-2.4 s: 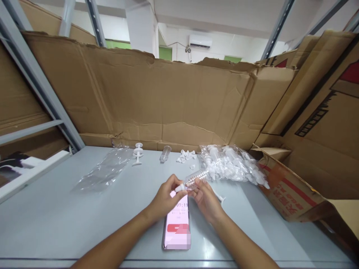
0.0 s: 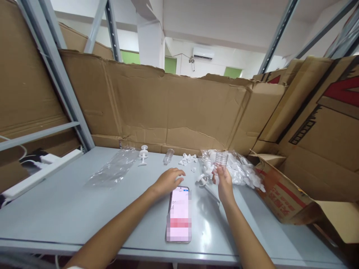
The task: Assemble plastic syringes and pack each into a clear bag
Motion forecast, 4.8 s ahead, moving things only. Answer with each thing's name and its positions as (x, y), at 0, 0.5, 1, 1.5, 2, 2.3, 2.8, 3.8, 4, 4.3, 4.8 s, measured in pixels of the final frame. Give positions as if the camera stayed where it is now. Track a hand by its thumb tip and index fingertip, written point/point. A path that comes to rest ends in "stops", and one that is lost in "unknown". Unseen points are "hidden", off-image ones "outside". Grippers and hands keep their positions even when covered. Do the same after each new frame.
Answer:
clear syringe barrel: (221, 162) (224, 163) (212, 166) (207, 170) (206, 170) (206, 169) (203, 168) (194, 175) stops
white syringe plunger with cap: (208, 187) (208, 188) (167, 182) (165, 161) (175, 170) (172, 169) (168, 170) (170, 166) (169, 167) (171, 167) (173, 165)
white syringe nozzle: hidden hidden hidden hidden hidden hidden hidden hidden (209, 177) (209, 176) (216, 174)
left hand: (183, 179)/(186, 178) (202, 181)/(200, 177) (180, 164)/(180, 161) (174, 166)/(171, 154) (176, 174)/(179, 167) (173, 176)/(179, 168) (173, 175)/(178, 170) (175, 171)/(176, 163) (178, 173)/(179, 165) (182, 180)/(182, 170) (179, 177)/(183, 172)
right hand: (219, 167)/(215, 166) (220, 167)/(219, 167) (209, 171)/(212, 162) (203, 175)/(207, 163) (202, 175)/(205, 164) (202, 175)/(208, 165) (203, 175)/(205, 164) (199, 182)/(202, 170) (199, 182)/(201, 172) (202, 182)/(203, 171) (203, 183)/(216, 164)

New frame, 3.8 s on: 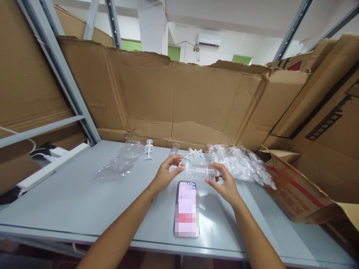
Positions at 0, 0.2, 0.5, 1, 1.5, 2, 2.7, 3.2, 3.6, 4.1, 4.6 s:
clear syringe barrel: (202, 172) (202, 174) (202, 173) (204, 175) (206, 175) (209, 172) (208, 175) (207, 177) (206, 179) (205, 176) (204, 171)
white syringe plunger with cap: (183, 167) (184, 171) (185, 172) (187, 173) (189, 175) (190, 173) (192, 178) (191, 178) (189, 177) (189, 176) (191, 175)
white syringe nozzle: hidden (218, 174) (219, 173) (227, 172) (231, 177) (237, 172) (228, 171) (229, 175) (231, 179) (227, 176) (218, 168)
left hand: (183, 167)/(183, 159) (186, 169)/(187, 161) (190, 177)/(189, 166) (188, 174)/(191, 168) (188, 172)/(194, 172) (190, 178)/(190, 167) (192, 183)/(194, 173) (192, 182)/(192, 170) (193, 182)/(196, 171) (194, 182)/(194, 170) (196, 179)/(193, 168)
right hand: (207, 179)/(210, 166) (208, 179)/(210, 169) (210, 179)/(212, 168) (213, 180)/(227, 161) (215, 182)/(220, 169) (220, 175)/(226, 165) (217, 177)/(219, 166) (215, 182)/(219, 169) (214, 186)/(219, 172) (212, 182)/(215, 169) (210, 176)/(210, 162)

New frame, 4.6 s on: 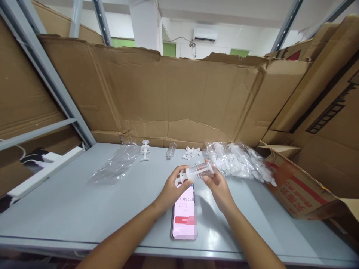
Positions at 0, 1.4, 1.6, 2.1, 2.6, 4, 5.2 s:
clear syringe barrel: (200, 171) (199, 163) (199, 164) (200, 163) (200, 163) (185, 180) (184, 164)
white syringe plunger with cap: (185, 176) (205, 178) (206, 177) (206, 176) (206, 176) (197, 188) (198, 170)
white syringe nozzle: (215, 167) (191, 148) (192, 148) (194, 148) (193, 147) (173, 167) (168, 156)
clear plastic bag: (117, 164) (117, 164) (117, 164) (122, 163) hidden (162, 139) (158, 148)
left hand: (191, 180)/(189, 168) (153, 160)/(151, 156) (128, 155)/(122, 155) (118, 167)/(111, 164) unknown
right hand: (206, 176)/(206, 161) (199, 180)/(204, 161) (199, 179)/(204, 161) (201, 177)/(204, 162) (201, 177)/(204, 163) (193, 195)/(188, 177) (211, 175)/(205, 165)

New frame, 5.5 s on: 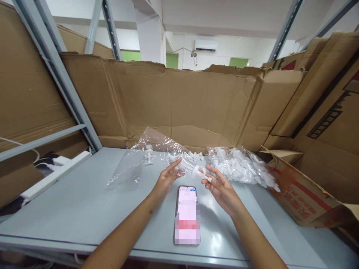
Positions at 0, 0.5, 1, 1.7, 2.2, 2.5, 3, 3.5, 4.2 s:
clear syringe barrel: (187, 167) (185, 169) (182, 171) (185, 166) (185, 164) (181, 165) (177, 177) (180, 180) hidden
white syringe plunger with cap: (199, 173) (198, 178) (196, 178) (196, 177) (196, 176) (193, 175) (189, 173) (195, 182) (182, 179)
white syringe nozzle: (172, 158) (171, 159) (169, 162) (170, 154) (173, 151) (168, 155) (165, 180) hidden hidden
clear plastic bag: (164, 148) (173, 156) (173, 157) (173, 151) (178, 155) (175, 160) (172, 182) (179, 180) (181, 179)
left hand: (177, 168)/(181, 160) (186, 182)/(191, 168) (193, 198)/(197, 177) (194, 200)/(196, 178) (198, 202)/(203, 184) (197, 200)/(201, 181) (199, 201)/(196, 174) (185, 183)/(192, 176) (172, 168)/(174, 170)
right hand: (212, 177)/(208, 167) (210, 178)/(206, 175) (209, 176)/(202, 172) (204, 183)/(199, 175) (204, 181)/(203, 181) (205, 182)/(202, 181) (199, 187)/(197, 178) (207, 182)/(203, 182) (219, 178)/(221, 171)

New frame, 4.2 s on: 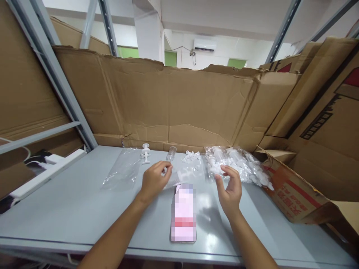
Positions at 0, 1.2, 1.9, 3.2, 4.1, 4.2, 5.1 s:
clear syringe barrel: hidden (185, 197) (188, 173) (227, 162) (235, 163) (235, 164) (230, 166)
white syringe plunger with cap: (179, 178) (180, 181) (173, 166) (215, 159) (221, 160) (221, 160) (217, 162)
white syringe nozzle: hidden (194, 215) (204, 179) hidden hidden hidden hidden
clear plastic bag: (178, 178) (189, 187) (180, 164) (217, 149) (217, 150) (217, 151) (212, 153)
left hand: (170, 167)/(171, 168) (176, 166)/(181, 162) (160, 157)/(165, 151) (167, 153)/(172, 147) (193, 161)/(191, 154) (193, 161)/(191, 154) (187, 156)/(187, 158)
right hand: (216, 177)/(218, 170) (204, 185)/(192, 173) (203, 180)/(198, 169) (238, 164)/(232, 164) (242, 165)/(238, 165) (242, 165)/(238, 165) (238, 164)/(235, 164)

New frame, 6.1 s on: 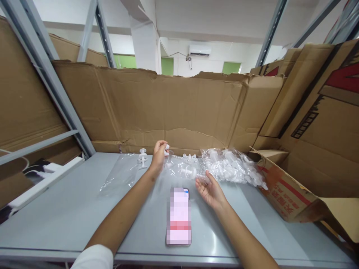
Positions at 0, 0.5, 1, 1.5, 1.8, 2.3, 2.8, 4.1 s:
small white nozzle tips: (167, 150) (167, 152) (168, 144) (171, 159) (165, 162) (169, 159) (176, 160) (176, 167)
left hand: (167, 145)/(167, 144) (167, 144)/(168, 144) (165, 135)/(169, 136) (161, 155)/(169, 153) (166, 158)/(169, 156) (174, 153)/(168, 153) (177, 156)/(174, 145) (178, 173)/(177, 163)

